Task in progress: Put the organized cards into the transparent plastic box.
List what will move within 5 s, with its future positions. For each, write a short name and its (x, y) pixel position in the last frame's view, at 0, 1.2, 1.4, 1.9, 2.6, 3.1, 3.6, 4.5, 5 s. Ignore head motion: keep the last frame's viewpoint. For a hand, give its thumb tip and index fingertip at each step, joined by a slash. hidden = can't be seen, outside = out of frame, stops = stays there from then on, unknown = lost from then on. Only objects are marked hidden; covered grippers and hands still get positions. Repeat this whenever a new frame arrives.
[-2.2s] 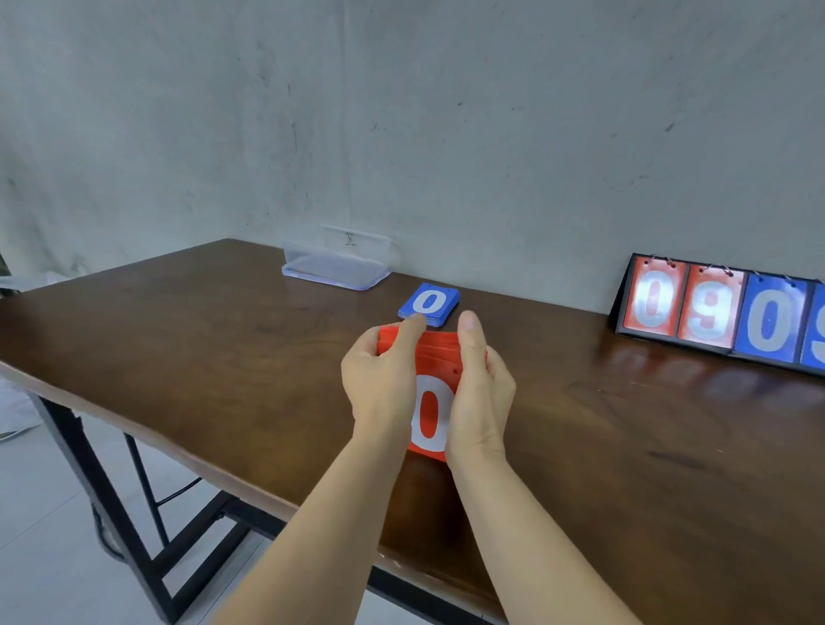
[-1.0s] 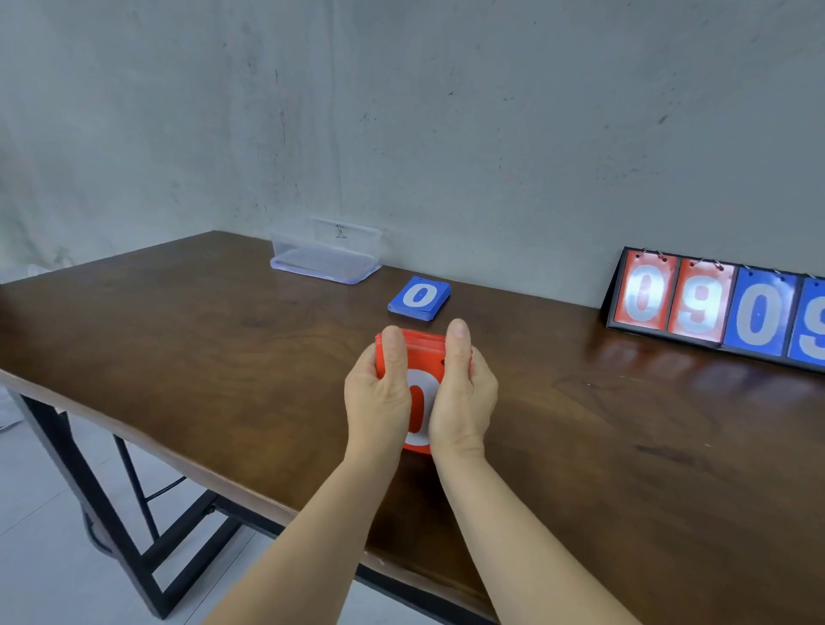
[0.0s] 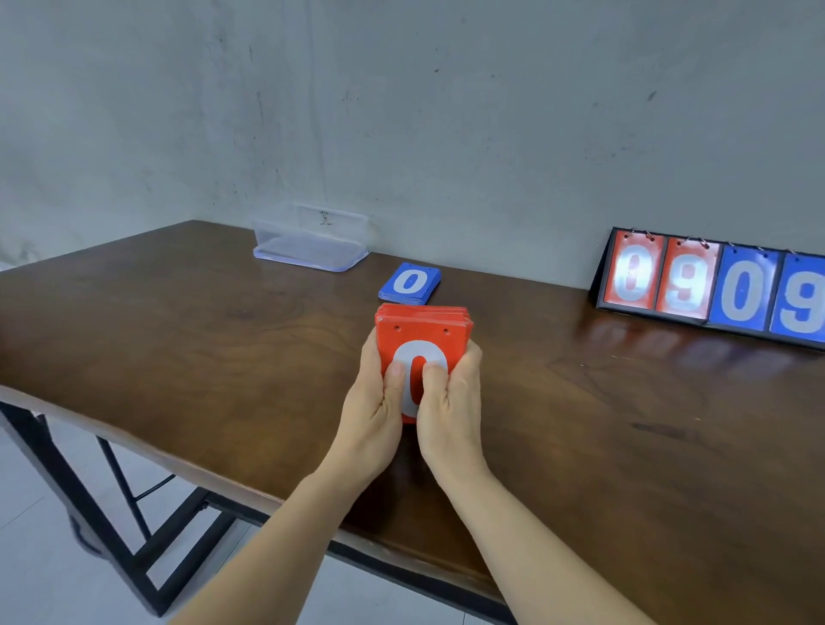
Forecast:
stack of red number cards: (420, 365) (349, 286) (363, 285) (465, 299) (473, 300) (464, 299) stops
transparent plastic box: (312, 237) (312, 237) (312, 237) (312, 237) (312, 237) (312, 237) (313, 241) (283, 266) (318, 272)
clear lid with blue rim: (309, 254) (309, 254) (309, 254) (309, 254) (309, 254) (309, 254) (305, 255) (269, 277) (260, 275)
left hand: (407, 362)/(398, 328) (338, 297)/(340, 282) (350, 290)/(355, 277) (452, 309)/(457, 296) (458, 319)/(463, 300) (323, 230)/(322, 216) (263, 202)/(262, 222) (218, 236)/(217, 245) (235, 244)/(238, 262)
right hand: (428, 356)/(445, 333) (358, 291)/(370, 279) (370, 289)/(391, 281) (478, 299)/(489, 303) (488, 297)/(502, 306) (364, 231)/(392, 234) (323, 220)/(343, 234) (295, 250)/(310, 259) (337, 262)/(355, 285)

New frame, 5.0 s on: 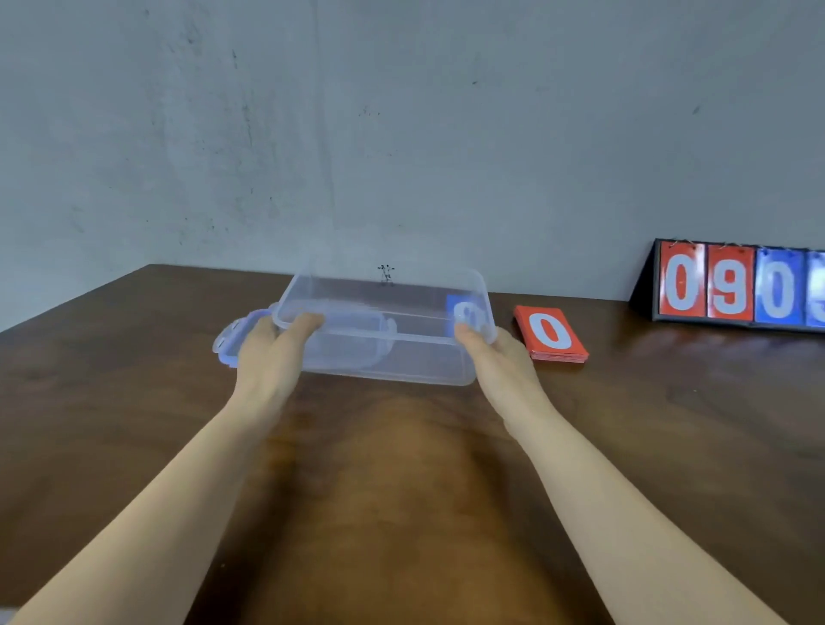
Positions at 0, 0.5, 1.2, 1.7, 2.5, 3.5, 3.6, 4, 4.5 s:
stack of blue number cards: (468, 317) (468, 317) (468, 317) (468, 317) (470, 323) (470, 316) (469, 317) (466, 318) (470, 282)
transparent plastic box: (384, 325) (457, 390) (470, 417) stops
left hand: (319, 314)/(312, 333) (392, 393)/(371, 403) (423, 276)/(403, 284) (455, 293)/(432, 282) (453, 325)/(443, 314) (457, 317)/(452, 300) (455, 317)/(451, 301) (452, 315)/(453, 303) (452, 286)/(455, 267)
right hand: (461, 322)/(465, 343) (551, 400)/(557, 403) (603, 324)/(613, 322) (512, 287)/(517, 294) (485, 317)/(486, 313) (484, 315)/(483, 308) (484, 315)/(482, 309) (479, 316)/(476, 312) (485, 283)/(481, 269)

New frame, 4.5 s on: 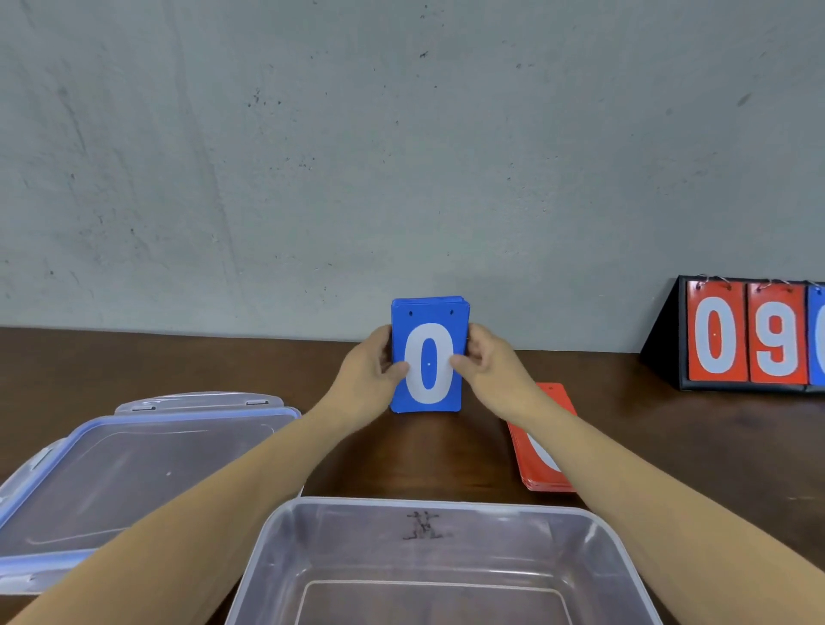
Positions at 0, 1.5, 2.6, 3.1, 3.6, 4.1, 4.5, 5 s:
stack of blue number cards: (429, 356) (398, 590) outside outside outside (380, 617) (392, 605) outside
left hand: (404, 362)/(408, 331) (345, 609)/(346, 569) outside (255, 621)/(281, 512) (239, 589)/(275, 494) stops
right hand: (452, 356)/(445, 331) (435, 596)/(442, 572) outside outside outside outside/(364, 607) (400, 594)/(368, 594) outside

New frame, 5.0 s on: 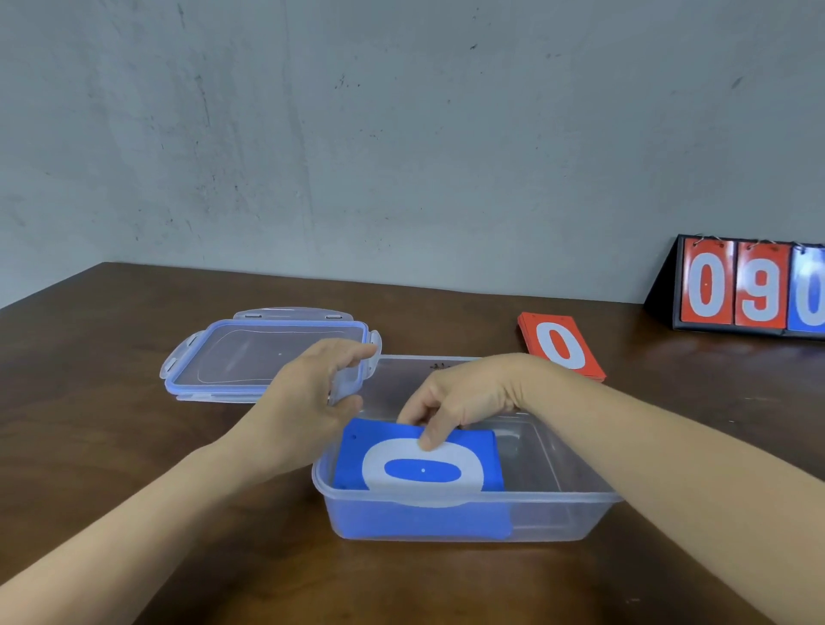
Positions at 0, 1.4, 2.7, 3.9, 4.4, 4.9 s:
stack of blue number cards: (423, 474) (449, 399) (417, 453) (401, 458) stops
left hand: (357, 393)/(377, 338) (337, 371)/(374, 328) (344, 374)/(376, 329) (542, 305)/(504, 303) (537, 338)/(532, 334) (540, 340)/(533, 333)
right hand: (420, 443)/(398, 450) (466, 394)/(453, 392) (455, 448)/(438, 461) (596, 306)/(603, 309) (572, 333)/(580, 329) (573, 342)/(577, 333)

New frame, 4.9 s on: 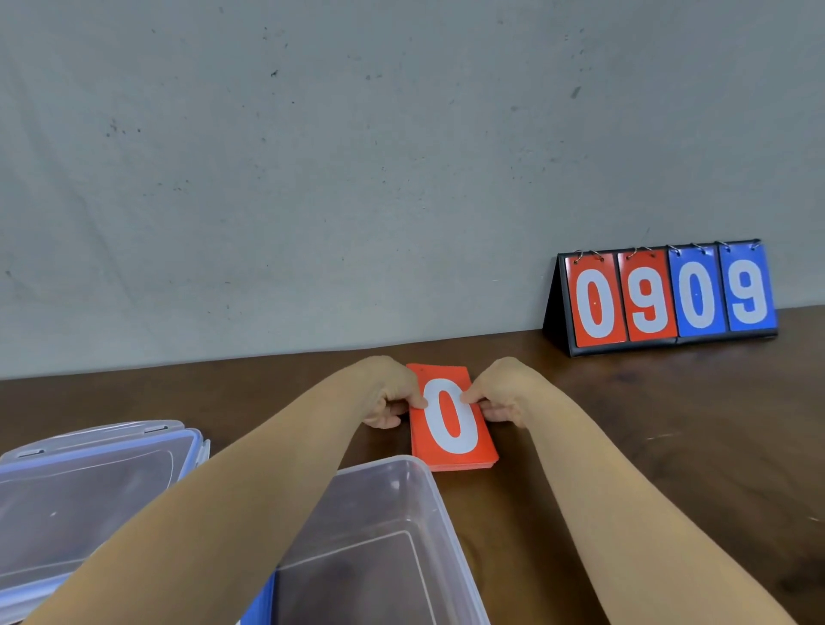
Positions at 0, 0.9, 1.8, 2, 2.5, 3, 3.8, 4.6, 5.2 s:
stack of red number cards: (451, 416) (456, 359) (431, 312) (378, 382) (358, 573) (377, 603) (394, 615) (406, 615) (380, 600)
left hand: (423, 407)/(419, 394) (444, 369)/(438, 326) (391, 303)/(394, 318) (320, 376)/(326, 402) (287, 581)/(278, 624) (320, 620)/(314, 613) outside/(330, 606) outside/(360, 530) (270, 531)/(272, 442)
right hand: (460, 403)/(467, 386) (466, 360)/(472, 331) (457, 302)/(457, 299) (398, 361)/(409, 373) (369, 551)/(396, 528) (387, 582)/(403, 561) outside/(410, 578) outside/(403, 535) (373, 484)/(372, 437)

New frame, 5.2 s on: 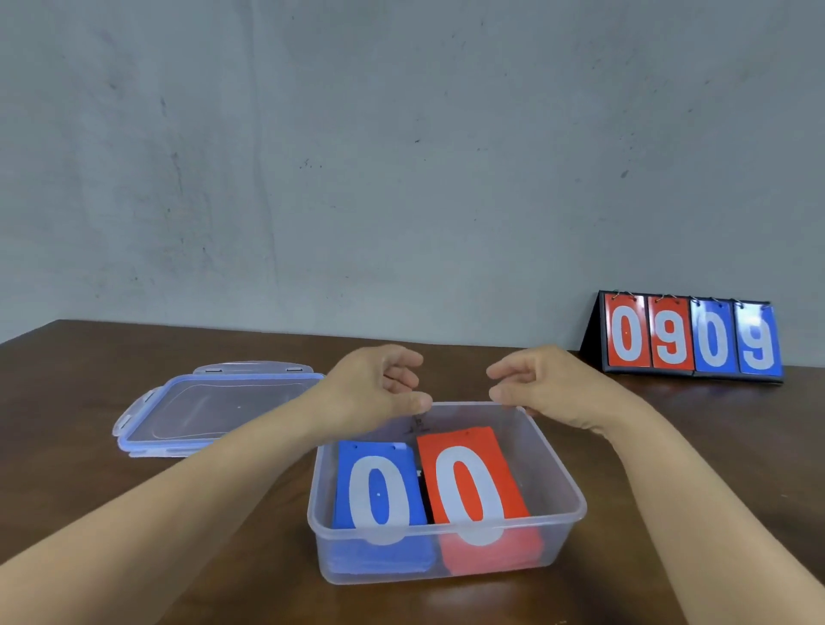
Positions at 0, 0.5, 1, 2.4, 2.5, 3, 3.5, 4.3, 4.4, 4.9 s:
clear lid with blue rim: (217, 410) (217, 410) (217, 410) (470, 311) (483, 328) (472, 446) (450, 457) (448, 469) stops
left hand: (431, 400)/(424, 360) (313, 360)/(309, 340) (166, 382)/(144, 379) (338, 311)/(348, 302) (353, 319)/(348, 310) (337, 423)/(333, 420) (318, 424)/(310, 423) (316, 432)/(282, 402) (315, 424)/(289, 385) (418, 438)/(365, 389)
right hand: (485, 390)/(479, 371) (422, 360)/(417, 352) (312, 359)/(334, 356) (551, 285)/(555, 284) (561, 306)/(570, 296) (558, 414)/(560, 396) (539, 428)/(547, 408) (538, 431)/(543, 415) (540, 425)/(550, 409) (530, 435)/(534, 413)

